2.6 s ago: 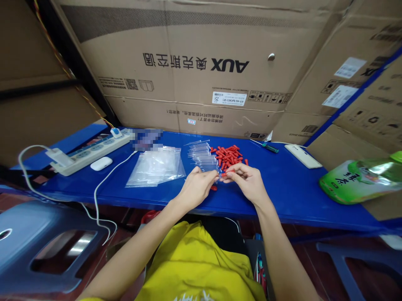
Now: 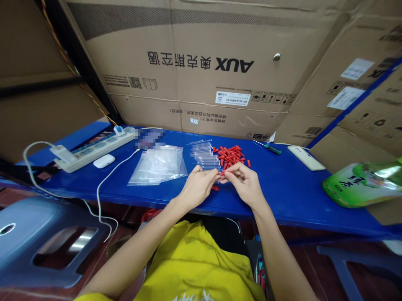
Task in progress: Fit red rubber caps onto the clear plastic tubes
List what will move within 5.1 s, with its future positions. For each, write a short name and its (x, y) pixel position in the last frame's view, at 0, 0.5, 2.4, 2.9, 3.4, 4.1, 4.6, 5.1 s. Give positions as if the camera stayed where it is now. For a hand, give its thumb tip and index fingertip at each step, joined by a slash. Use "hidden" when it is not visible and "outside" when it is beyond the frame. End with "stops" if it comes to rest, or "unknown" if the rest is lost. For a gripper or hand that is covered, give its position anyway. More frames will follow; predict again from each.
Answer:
red rubber cap: (223, 174) (228, 174) (194, 160) (199, 158) (193, 165) (190, 178) (213, 154) (226, 171)
clear plastic tube: (219, 176) (220, 176) hidden (206, 171) (204, 175) (196, 182) (213, 167) (218, 173)
left hand: (218, 176)/(215, 184) (222, 177)/(219, 180) (195, 158)/(202, 164) (207, 165)/(213, 173) (182, 142)/(196, 147) (170, 149)/(166, 169) (217, 165)/(224, 173) (219, 175)/(217, 182)
right hand: (225, 173)/(226, 175) (231, 175)/(230, 169) (204, 184)/(197, 176) (207, 176)/(201, 185) (207, 180)/(207, 187) (200, 184)/(201, 198) (214, 172)/(208, 186) (232, 167)/(230, 169)

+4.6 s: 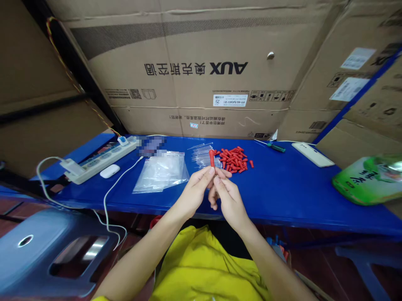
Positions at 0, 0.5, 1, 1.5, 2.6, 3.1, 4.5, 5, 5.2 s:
red rubber cap: (212, 158) (226, 174) (225, 177) (225, 179) (227, 178) (227, 183) (226, 182) (236, 174) (237, 176)
clear plastic tube: (213, 171) (219, 176) (220, 178) (220, 179) (220, 179) hidden hidden (224, 176) (224, 178)
left hand: (216, 168)/(225, 176) (220, 179)/(218, 186) (219, 179)/(217, 186) (219, 180)/(216, 188) (220, 181)/(217, 188) (221, 183)/(218, 191) (222, 184)/(218, 192) (222, 179)/(220, 182) (221, 180)/(218, 186)
right hand: (214, 176)/(209, 190) (232, 170)/(231, 172) (228, 176)/(228, 177) (226, 178)/(227, 179) (228, 180)/(226, 175) (230, 185)/(229, 183) (225, 186)/(224, 183) (231, 178)/(231, 174) (231, 180)/(230, 175)

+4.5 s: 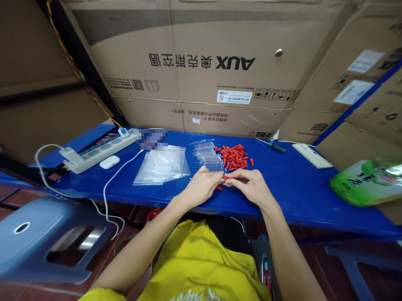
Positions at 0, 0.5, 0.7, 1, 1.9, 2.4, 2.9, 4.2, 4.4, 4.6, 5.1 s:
red rubber cap: (227, 178) (237, 170) (238, 172) (239, 176) (239, 167) (205, 173) (200, 181) (198, 180) (198, 174) (194, 177) (194, 178)
clear plastic tube: hidden (225, 172) (225, 174) (225, 177) (227, 173) (213, 178) (203, 184) (203, 182) (203, 182) (202, 182) (199, 182)
left hand: (222, 179)/(218, 188) (223, 175)/(220, 178) (222, 175)/(218, 181) (223, 178)/(217, 186) (224, 178)/(227, 180) (183, 152)/(196, 157) (173, 151)/(175, 170) (187, 151)/(188, 166) (181, 148)/(185, 157) (171, 148)/(173, 159) (174, 149)/(173, 164)
right hand: (225, 182)/(224, 179) (232, 174)/(232, 170) (232, 176)/(231, 172) (231, 180)/(230, 177) (228, 170)/(229, 170) (213, 179)/(210, 187) (202, 187)/(205, 199) (200, 185)/(200, 198) (202, 183)/(203, 191) (202, 185)/(203, 194) (201, 183)/(204, 198)

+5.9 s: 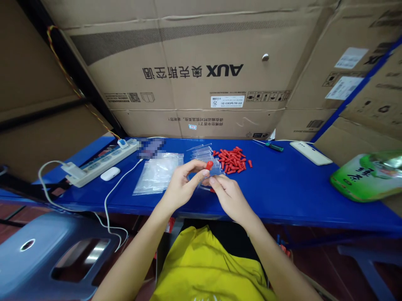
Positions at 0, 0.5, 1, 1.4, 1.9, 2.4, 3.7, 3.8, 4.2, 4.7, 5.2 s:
red rubber cap: (209, 166) (219, 192) (216, 191) stops
clear plastic tube: (208, 175) (211, 191) (209, 190) (206, 189) hidden hidden hidden hidden hidden hidden hidden
red rubber cap: hidden hidden hidden hidden hidden (234, 164) (210, 185) (210, 185) (209, 183) stops
clear plastic tube: hidden hidden hidden hidden hidden (213, 179) (204, 179) (204, 179) (204, 179) (206, 180) hidden
left hand: (209, 172)/(210, 171) (215, 193)/(218, 195) (215, 193)/(217, 190) (214, 180)/(217, 172) (213, 175)/(217, 171) (213, 178)/(206, 192) (205, 184)/(204, 188) stops
right hand: (210, 179)/(204, 189) (227, 178)/(224, 178) (221, 186)/(219, 186) (227, 179)/(227, 178) (241, 171)/(239, 164) (239, 172)/(232, 162) (209, 186)/(210, 188) (209, 186)/(209, 189) (208, 185)/(209, 186) (210, 184)/(210, 184) (209, 184)/(212, 184)

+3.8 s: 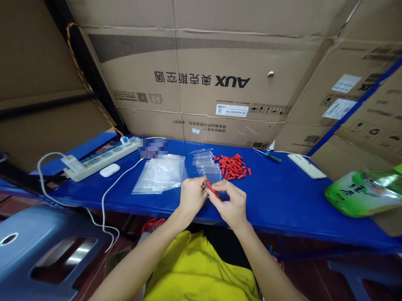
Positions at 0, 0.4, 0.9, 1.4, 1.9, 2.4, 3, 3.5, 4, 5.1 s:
right hand: (210, 190)/(211, 193) (210, 189)/(211, 190) (211, 188)/(212, 188) (211, 188)/(214, 189) (212, 188)/(215, 189) (210, 187)/(212, 189) (210, 188)/(214, 190) (212, 189)/(217, 190) (218, 191)/(217, 186) (215, 192)/(219, 194)

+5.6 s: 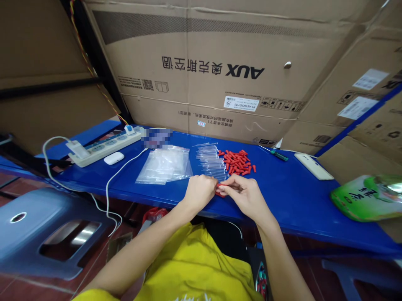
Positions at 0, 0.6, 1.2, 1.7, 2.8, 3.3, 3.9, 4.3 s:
clear plastic tube: hidden hidden hidden (219, 180) hidden hidden (215, 180) (210, 182)
left hand: (214, 185)/(211, 190) (214, 186)/(211, 190) (214, 186)/(212, 189) (218, 183)/(214, 186) (213, 184)/(212, 189) (214, 184)/(212, 189) (215, 180)/(217, 178) (214, 176)/(219, 173)
right hand: (219, 187)/(222, 190) (218, 189)/(222, 192) (217, 188)/(221, 190) (222, 186)/(223, 180) (219, 186)/(223, 188) (219, 186)/(221, 187) (225, 183)/(225, 183) (224, 184)/(224, 185)

